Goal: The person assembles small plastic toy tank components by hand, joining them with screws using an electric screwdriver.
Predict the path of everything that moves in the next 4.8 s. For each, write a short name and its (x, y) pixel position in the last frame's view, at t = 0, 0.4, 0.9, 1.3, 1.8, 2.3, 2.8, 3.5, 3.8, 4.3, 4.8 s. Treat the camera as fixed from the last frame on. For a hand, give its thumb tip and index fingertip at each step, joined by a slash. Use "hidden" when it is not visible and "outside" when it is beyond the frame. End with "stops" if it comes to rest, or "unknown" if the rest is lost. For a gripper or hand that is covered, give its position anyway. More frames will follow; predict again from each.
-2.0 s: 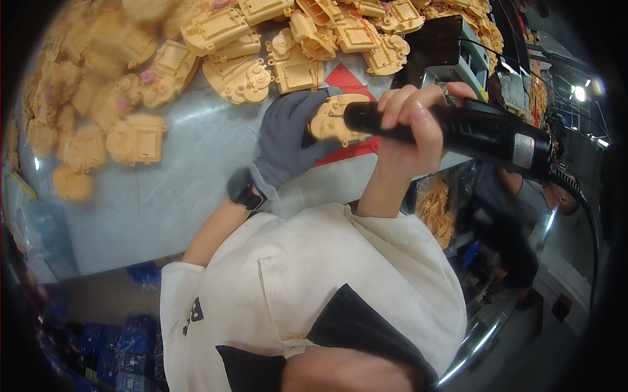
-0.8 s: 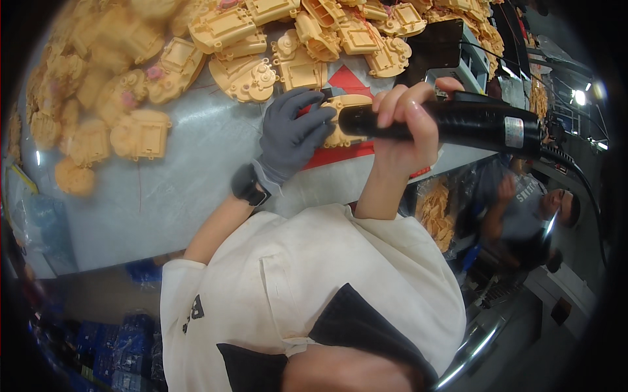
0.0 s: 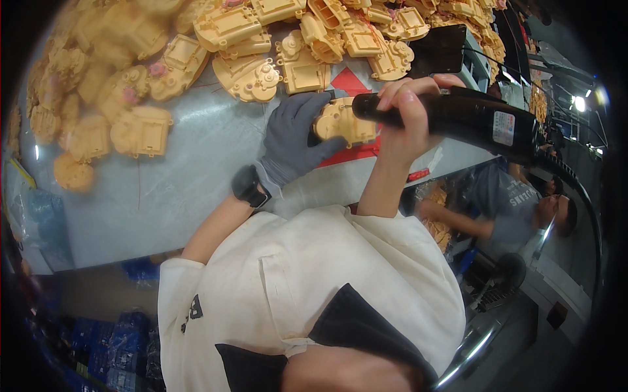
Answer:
black electric screwdriver: (451, 116) (443, 105) (438, 108) (490, 167) (480, 161) (469, 182) (467, 183) (500, 126) (470, 186) (462, 160) (457, 164)
yellow plastic gearbox housing: (345, 122) (342, 122) (342, 119) (139, 272) hidden hidden hidden hidden hidden hidden hidden
yellow plastic gearbox housing: (141, 131) (141, 131) (141, 131) (141, 131) (148, 132) (316, 157) (360, 126) (359, 125) (347, 120) stops
left hand: (337, 140)/(327, 95) (338, 141)/(322, 93) (336, 128)/(322, 88) (134, 282)/(124, 276) (152, 139)/(156, 96) (303, 167)/(312, 118) (351, 148)/(374, 101) (338, 158)/(343, 103) (329, 149)/(335, 110) (328, 153)/(335, 111) (332, 149)/(331, 107)
right hand: (404, 92)/(441, 75) (384, 86)/(418, 63) (420, 90)/(443, 70) (495, 154)/(501, 145) (486, 154)/(496, 137) (477, 177)/(486, 162) (471, 173)/(481, 160) (486, 104)/(503, 105) (439, 162)/(482, 137) (419, 137)/(456, 121) (403, 139)/(444, 126)

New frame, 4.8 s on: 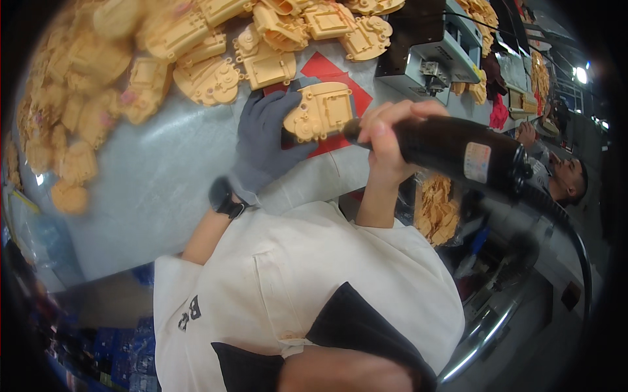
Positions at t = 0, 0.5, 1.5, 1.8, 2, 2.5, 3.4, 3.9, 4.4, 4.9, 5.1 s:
black electric screwdriver: (442, 147) (497, 97) (483, 119) (509, 128) (498, 97) (504, 128) (496, 90) (474, 145) (428, 164) (412, 144) (409, 155)
right hand: (373, 124)/(422, 104) (483, 73)/(504, 78) (465, 97)/(488, 87) (493, 95)/(522, 101) (485, 71)/(507, 75) (486, 93)/(516, 100) (478, 67)/(499, 70) (442, 120)/(480, 93) (362, 140)/(415, 89) (334, 128)/(373, 93) (326, 134)/(364, 107)

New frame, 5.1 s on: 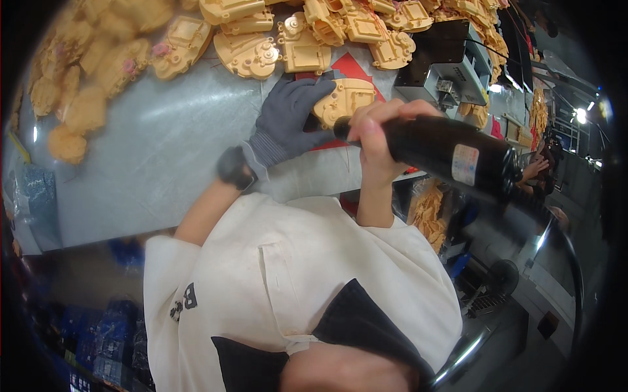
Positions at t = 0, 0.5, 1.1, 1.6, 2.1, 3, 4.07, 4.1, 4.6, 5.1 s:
black electric screwdriver: (434, 147) (474, 168) (493, 131) (466, 96) (449, 63) (499, 162) (464, 182) (462, 182) (457, 177) (507, 154)
yellow plastic gearbox housing: (343, 103) (342, 101) (345, 102) (344, 104) (343, 105) (168, 203) hidden hidden hidden hidden
yellow plastic gearbox housing: (67, 144) (67, 144) (67, 144) (67, 144) (67, 144) (67, 144) (350, 97) (347, 99) (365, 101) (348, 105)
left hand: (332, 131)/(331, 84) (325, 126)/(325, 83) (331, 125)/(330, 81) (328, 129)/(329, 77) (329, 130)/(332, 79) (152, 214)/(142, 188) (339, 98)/(349, 63) (337, 91)/(346, 56) (341, 81)/(348, 42) (331, 131)/(347, 77)
right hand: (361, 119)/(403, 99) (456, 142)/(485, 127) (476, 107)/(493, 106) (407, 63)/(447, 44) (374, 47)/(414, 29) (522, 187)/(519, 136) (478, 192)/(480, 168) (478, 191)/(480, 168) (481, 191)/(475, 162) (527, 163)/(520, 133)

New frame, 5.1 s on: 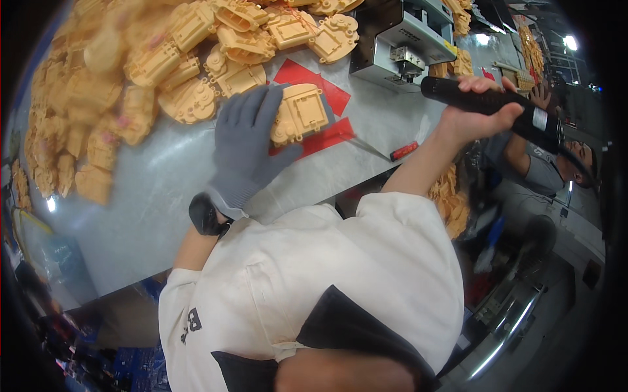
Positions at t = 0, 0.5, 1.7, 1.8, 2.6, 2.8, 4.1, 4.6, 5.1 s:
black electric screwdriver: (494, 110) (478, 76) (461, 100) (469, 114) (459, 136) (460, 135) (407, 160) (407, 163) (397, 161)
left hand: (291, 145)/(282, 89) (287, 146)/(275, 103) (285, 149)/(272, 95) (284, 150)/(269, 97) (285, 146)/(269, 95) (283, 148)/(266, 97) (286, 175)/(282, 162) (290, 174)/(280, 166) (293, 171)/(283, 161)
right hand: (520, 113)/(503, 79) (501, 67)/(483, 51) (485, 96)/(461, 71) (496, 119)/(472, 79) (461, 119)/(457, 117) (466, 120)/(460, 116) (498, 206)/(448, 111) (499, 211)/(450, 113) (481, 217)/(418, 117)

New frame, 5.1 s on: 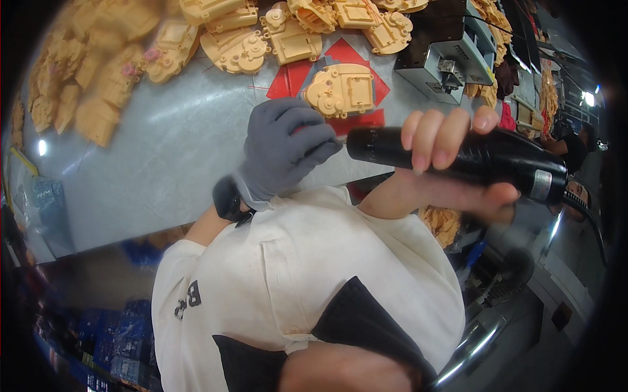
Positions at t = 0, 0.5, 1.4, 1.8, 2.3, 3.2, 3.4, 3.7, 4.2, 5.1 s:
black electric screwdriver: (459, 157) (452, 144) (429, 136) (439, 133) (517, 118) (476, 144) (468, 137) (468, 134) (465, 126) (497, 124)
left hand: (332, 147)/(327, 134) (334, 127)/(328, 79) (327, 126)/(325, 77) stops
right hand: (513, 219)/(489, 126) (478, 194)/(453, 99) (395, 147)/(397, 88) (448, 150)/(434, 91) (532, 106)/(524, 97) (472, 152)/(475, 102) (455, 141)/(461, 94) (456, 134)/(462, 95) (436, 127)/(432, 91) (517, 128)/(502, 94)

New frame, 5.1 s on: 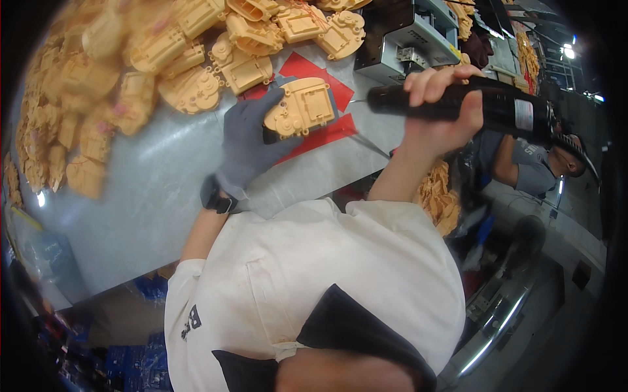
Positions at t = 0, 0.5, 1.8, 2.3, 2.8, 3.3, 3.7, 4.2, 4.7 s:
black electric screwdriver: (461, 106) (401, 60) (482, 169) (437, 107) (435, 125) (432, 120) (431, 128) (490, 119) (481, 80)
yellow plastic gearbox housing: (299, 108) (300, 110) (297, 123) (153, 296) hidden hidden hidden hidden hidden
yellow housing with pink gear: (132, 102) (132, 102) (132, 102) (132, 102) (144, 88) (277, 141) (306, 104) (312, 103) (303, 107)
left hand: (295, 139)/(280, 95) (298, 135)/(276, 85) (280, 138)/(271, 95) (152, 300)/(142, 300) (162, 109)/(142, 81) (262, 154)/(247, 112) (291, 100)/(296, 71) (314, 126)/(306, 75) (304, 133)/(296, 88)
right hand: (484, 105)/(460, 72) (366, 44)/(357, 17) (520, 193)/(518, 156) (477, 105)/(456, 75) (466, 120)/(447, 95) (450, 108)/(439, 97) (448, 116)/(436, 105) (507, 111)/(498, 94) (472, 57)/(473, 61)

